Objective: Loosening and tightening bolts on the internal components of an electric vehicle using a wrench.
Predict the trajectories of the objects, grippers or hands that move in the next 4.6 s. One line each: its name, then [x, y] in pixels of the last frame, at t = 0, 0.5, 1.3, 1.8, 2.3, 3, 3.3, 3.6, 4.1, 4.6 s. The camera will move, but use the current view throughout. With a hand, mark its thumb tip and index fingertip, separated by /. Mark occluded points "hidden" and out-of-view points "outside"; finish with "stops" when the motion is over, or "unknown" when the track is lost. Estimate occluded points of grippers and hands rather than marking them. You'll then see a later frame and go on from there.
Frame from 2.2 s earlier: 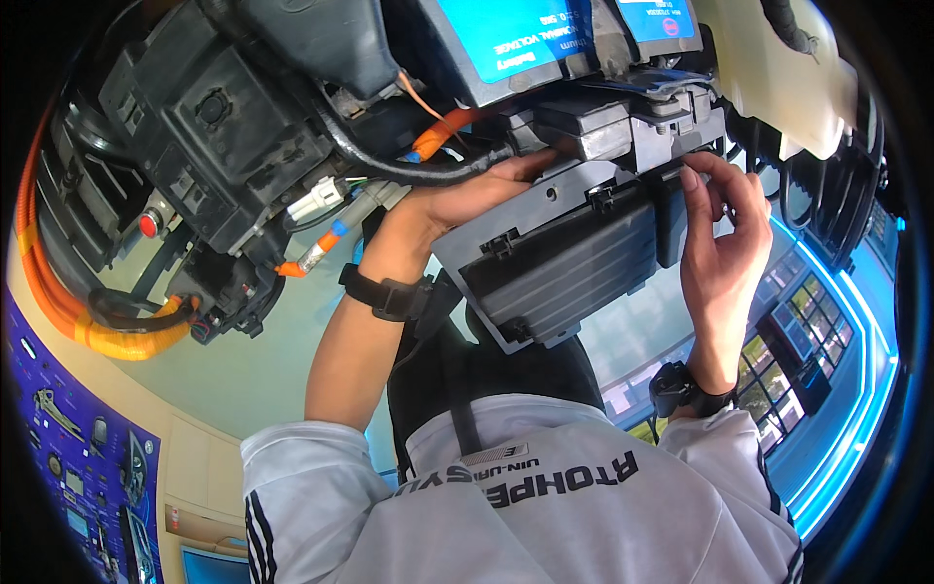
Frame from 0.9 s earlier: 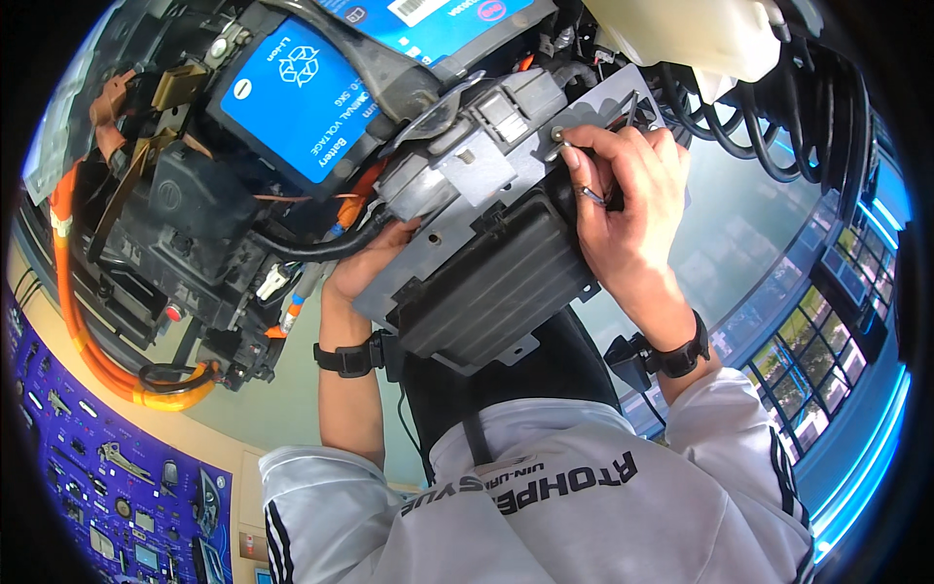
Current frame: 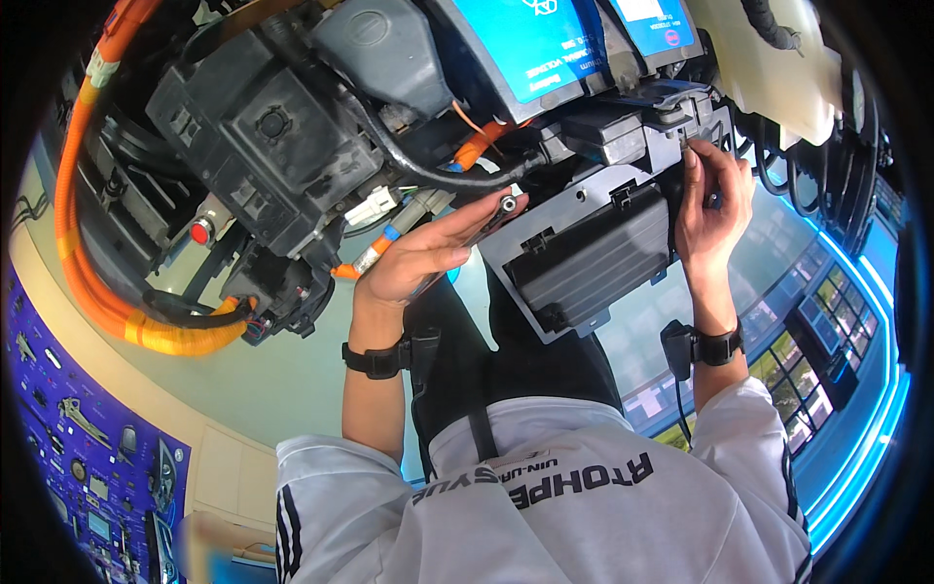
silver combination wrench: [470, 238] [395, 318] hidden hidden hidden hidden hidden hidden hidden [554, 406]
small silver bolt: [683, 140] [679, 140] hidden hidden hidden hidden hidden hidden [831, 283] hidden
left hand: [470, 252]/[507, 188] [397, 320]/[427, 236] unknown
right hand: [688, 148]/[693, 138] [686, 143]/[690, 137] [662, 150]/[667, 140] [656, 147]/[655, 135] [640, 149]/[638, 135] [644, 158]/[643, 138] [649, 158]/[648, 143] [660, 155]/[661, 143] [838, 275]/[831, 259] unknown

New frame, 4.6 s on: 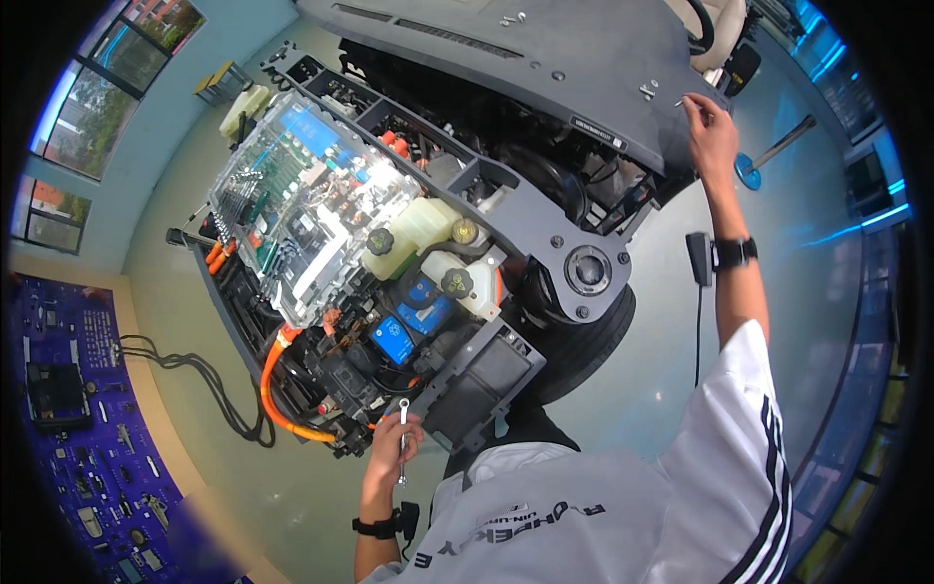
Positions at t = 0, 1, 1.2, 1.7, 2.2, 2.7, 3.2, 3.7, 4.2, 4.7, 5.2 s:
silver combination wrench: [403, 441] [411, 450] [415, 441] [422, 420] [416, 412] [416, 407] [426, 418] [430, 414] [437, 411] hidden hidden
thin metal hex key: hidden hidden hidden hidden hidden hidden hidden [562, 405] [553, 412] [545, 443] hidden
left hand: [408, 420]/[418, 416] [422, 429]/[429, 430] [419, 423]/[428, 426] [431, 415]/[421, 414] [424, 406]/[426, 415] [424, 402]/[426, 411] [443, 410]/[433, 413] [445, 407]/[431, 423] [449, 406]/[433, 416] [451, 414]/[453, 408] [454, 413]/[459, 404]
right hand: [690, 95]/[695, 92] [699, 95]/[702, 89] [735, 163]/[737, 144] [594, 363]/[590, 354] [549, 340]/[557, 339] [547, 340]/[551, 339] [535, 350]/[546, 334] [529, 357]/[540, 365] [524, 360]/[533, 369] [510, 396]/[523, 402] [486, 413]/[503, 376]

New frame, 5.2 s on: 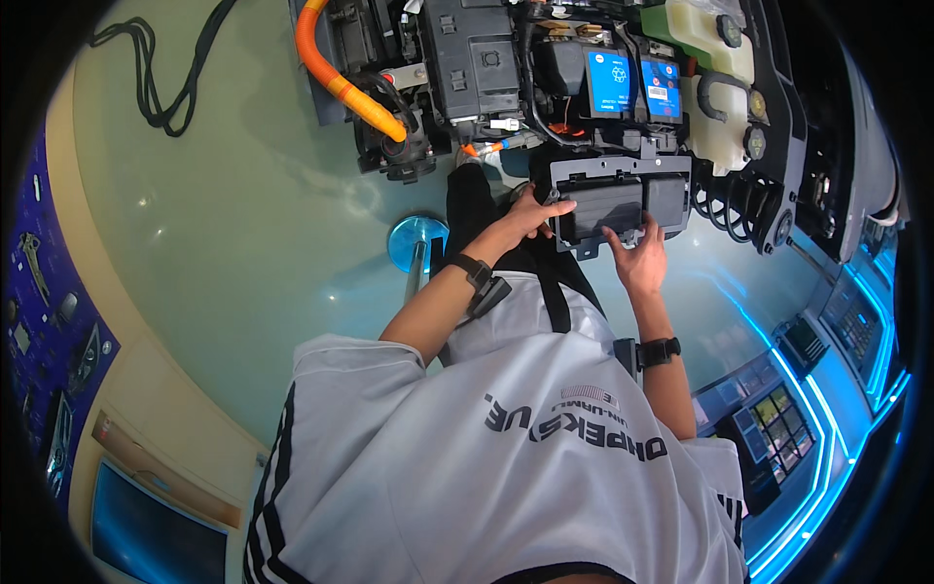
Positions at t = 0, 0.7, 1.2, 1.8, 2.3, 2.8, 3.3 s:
silver combination wrench: hidden [528, 226] [531, 228] [525, 226] [512, 233] [506, 227] hidden
left hand: [575, 202]/[549, 186] [562, 195]/[553, 193] [563, 196]/[554, 204] [551, 181]/[549, 211] [526, 165]/[522, 199] [548, 186]/[520, 193] [562, 213]/[551, 156]
right hand: [607, 228]/[649, 209] [578, 221]/[648, 186] [579, 220]/[646, 185] [598, 214]/[648, 186] [665, 269]/[666, 264] [643, 265]/[637, 263] [570, 216]/[556, 213]

